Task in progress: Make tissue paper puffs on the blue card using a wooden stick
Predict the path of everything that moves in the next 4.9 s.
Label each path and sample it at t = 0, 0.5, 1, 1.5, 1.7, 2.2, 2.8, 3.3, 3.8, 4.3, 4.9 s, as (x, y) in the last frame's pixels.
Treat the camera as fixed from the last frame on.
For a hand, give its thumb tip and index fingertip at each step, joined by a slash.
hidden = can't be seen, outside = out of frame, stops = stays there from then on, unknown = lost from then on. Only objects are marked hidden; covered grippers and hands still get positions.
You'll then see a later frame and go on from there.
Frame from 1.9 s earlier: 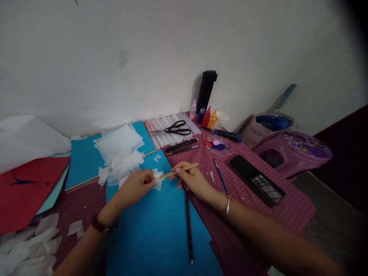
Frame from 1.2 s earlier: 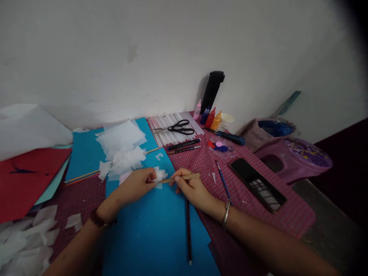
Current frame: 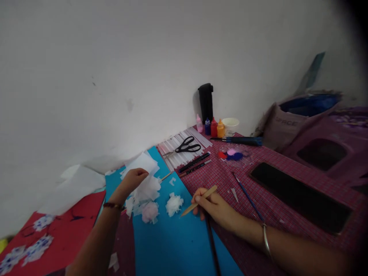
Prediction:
wooden stick: (199, 202) (201, 200) (198, 188) (188, 184) (185, 184) (183, 186) (184, 183) (188, 185) stops
small white tissue square: hidden (136, 180) (159, 217) (158, 225) (161, 228) (171, 206) (173, 204) (172, 199) (166, 199) hidden hidden
left hand: (149, 174)/(148, 178) (138, 176)/(135, 178) (164, 211)/(161, 213) (161, 218)/(159, 224) (162, 224)/(161, 228) (172, 206)/(168, 210) (172, 198)/(167, 203) (171, 194)/(165, 201) (161, 188)/(163, 189) (170, 195)/(171, 198) (134, 183)/(128, 185)
right hand: (193, 196)/(194, 204) (194, 195)/(197, 200) (195, 182)/(196, 190) (183, 182)/(184, 188) (181, 181)/(181, 187) (179, 183)/(182, 186) (179, 181)/(182, 184) (183, 183)/(184, 187) (181, 188)/(181, 192) (184, 180)/(187, 187) (183, 181)/(185, 187)

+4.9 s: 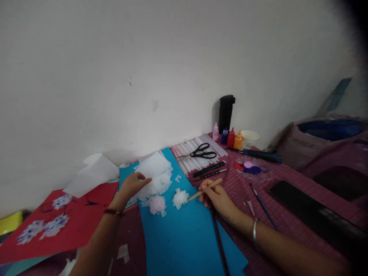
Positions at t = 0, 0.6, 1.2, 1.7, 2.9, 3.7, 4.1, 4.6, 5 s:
wooden stick: (205, 190) (205, 191) (201, 198) (197, 193) (196, 206) (202, 196) (201, 197) (199, 198) (197, 194)
small white tissue square: hidden (140, 190) (155, 188) (175, 216) (180, 199) hidden hidden hidden hidden
small white tissue square: hidden hidden hidden hidden hidden hidden (127, 183) (166, 207) (173, 205)
left hand: (149, 179)/(144, 180) (140, 184)/(133, 190) (159, 190)/(158, 192) (172, 214)/(172, 219) (178, 208)/(179, 193) (134, 196)/(132, 190) (123, 186)/(121, 189) (164, 204)/(162, 208) (171, 203)/(170, 212)
right hand: (201, 185)/(202, 192) (201, 186)/(202, 191) (198, 193)/(198, 198) (194, 192)/(193, 194) (194, 208)/(189, 210) (197, 192)/(198, 198) (197, 192)/(198, 198) (194, 196)/(195, 201) (194, 192)/(192, 195)

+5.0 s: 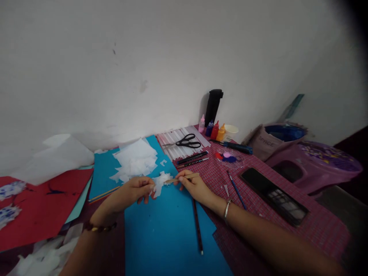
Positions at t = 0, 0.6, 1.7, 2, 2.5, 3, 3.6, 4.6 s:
wooden stick: (181, 179) (182, 178) (182, 176) (181, 177) (181, 177) (185, 179) (177, 188) (184, 179)
small white tissue square: (157, 189) (166, 196) (160, 198) (161, 198) (165, 192) (165, 187) hidden hidden
left hand: (156, 187)/(153, 195) (158, 200)/(152, 202) (153, 193)/(157, 195) (160, 197)/(160, 195) (164, 189)/(161, 191) (163, 183)/(162, 185) (156, 196)/(157, 169) unknown
right hand: (179, 177)/(177, 180) (180, 176)/(177, 178) (179, 176)/(177, 177) (179, 176)/(177, 178) (179, 175)/(177, 179) (182, 177)/(180, 180) (176, 195)/(172, 197) (181, 177)/(179, 180)

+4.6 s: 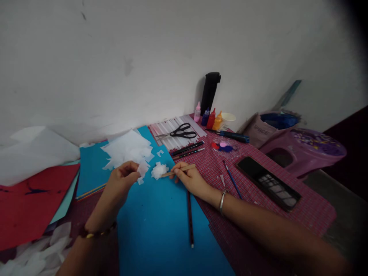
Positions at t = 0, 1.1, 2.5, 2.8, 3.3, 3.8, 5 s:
small white tissue square: hidden hidden hidden hidden hidden (100, 158) (159, 183)
right hand: (175, 169)/(173, 173) (177, 169)/(175, 173) (176, 166)/(177, 172) (177, 166)/(177, 172) (178, 165)/(178, 172) (178, 165)/(178, 172) (175, 162)/(173, 163)

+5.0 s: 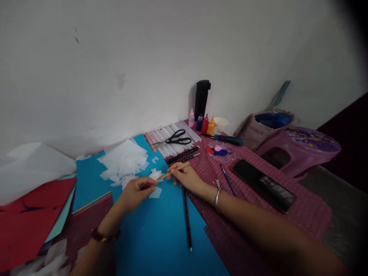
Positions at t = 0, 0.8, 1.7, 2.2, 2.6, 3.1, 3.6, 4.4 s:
wooden stick: (173, 172) (174, 177) (176, 177) (177, 178) (178, 174) (173, 169) (177, 172) (181, 177)
small white tissue square: (155, 192) (156, 182) hidden hidden hidden hidden hidden hidden
small white tissue square: hidden hidden (103, 176) (95, 171) (140, 183) (156, 196) (159, 183) (160, 186)
left hand: (154, 188)/(155, 187) (154, 177)/(153, 181) (100, 180)/(100, 176) (97, 172)/(95, 176) (140, 179)/(138, 182) (157, 190)/(154, 192) (158, 178)/(156, 182) (159, 189)/(154, 193)
right hand: (171, 169)/(169, 171) (171, 176)/(168, 181) (173, 174)/(173, 179) (173, 174)/(174, 179) (174, 171)/(173, 175) (170, 169)/(169, 171) (175, 170)/(174, 174) (179, 174)/(178, 177)

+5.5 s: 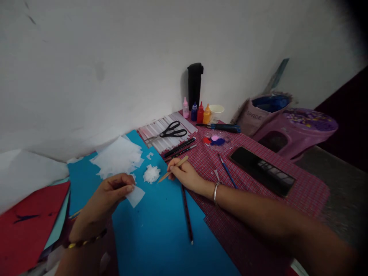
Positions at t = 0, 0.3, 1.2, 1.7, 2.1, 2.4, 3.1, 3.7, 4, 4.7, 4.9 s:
wooden stick: (173, 169) (173, 166) (172, 168) (166, 182) (177, 166) (175, 171) (170, 174) (169, 169) (177, 166) (169, 174) (169, 172)
small white tissue square: (135, 195) (146, 198) (157, 182) (152, 175) hidden hidden hidden hidden hidden hidden hidden
small white tissue square: hidden hidden hidden hidden hidden hidden (101, 183) (150, 193) (154, 179) (153, 181) (151, 180)
small white tissue square: hidden hidden hidden hidden hidden hidden (98, 188) (91, 207) stops
left hand: (133, 186)/(129, 190) (145, 189)/(142, 193) (155, 174)/(154, 178) (149, 170)/(148, 178) (149, 172)/(151, 178) (109, 179)/(116, 176) (92, 184)/(88, 189) (151, 185)/(149, 189) (153, 176)/(153, 179) (151, 175)/(149, 179) (150, 183)/(150, 176)
right hand: (170, 168)/(170, 171) (170, 164)/(168, 168) (169, 166)/(169, 171) (166, 186)/(162, 189) (175, 166)/(173, 172) (171, 167)/(171, 173) (167, 173)/(167, 177) (167, 168)/(165, 170) (173, 164)/(171, 167) (168, 173)/(166, 179) (168, 173)/(165, 178)

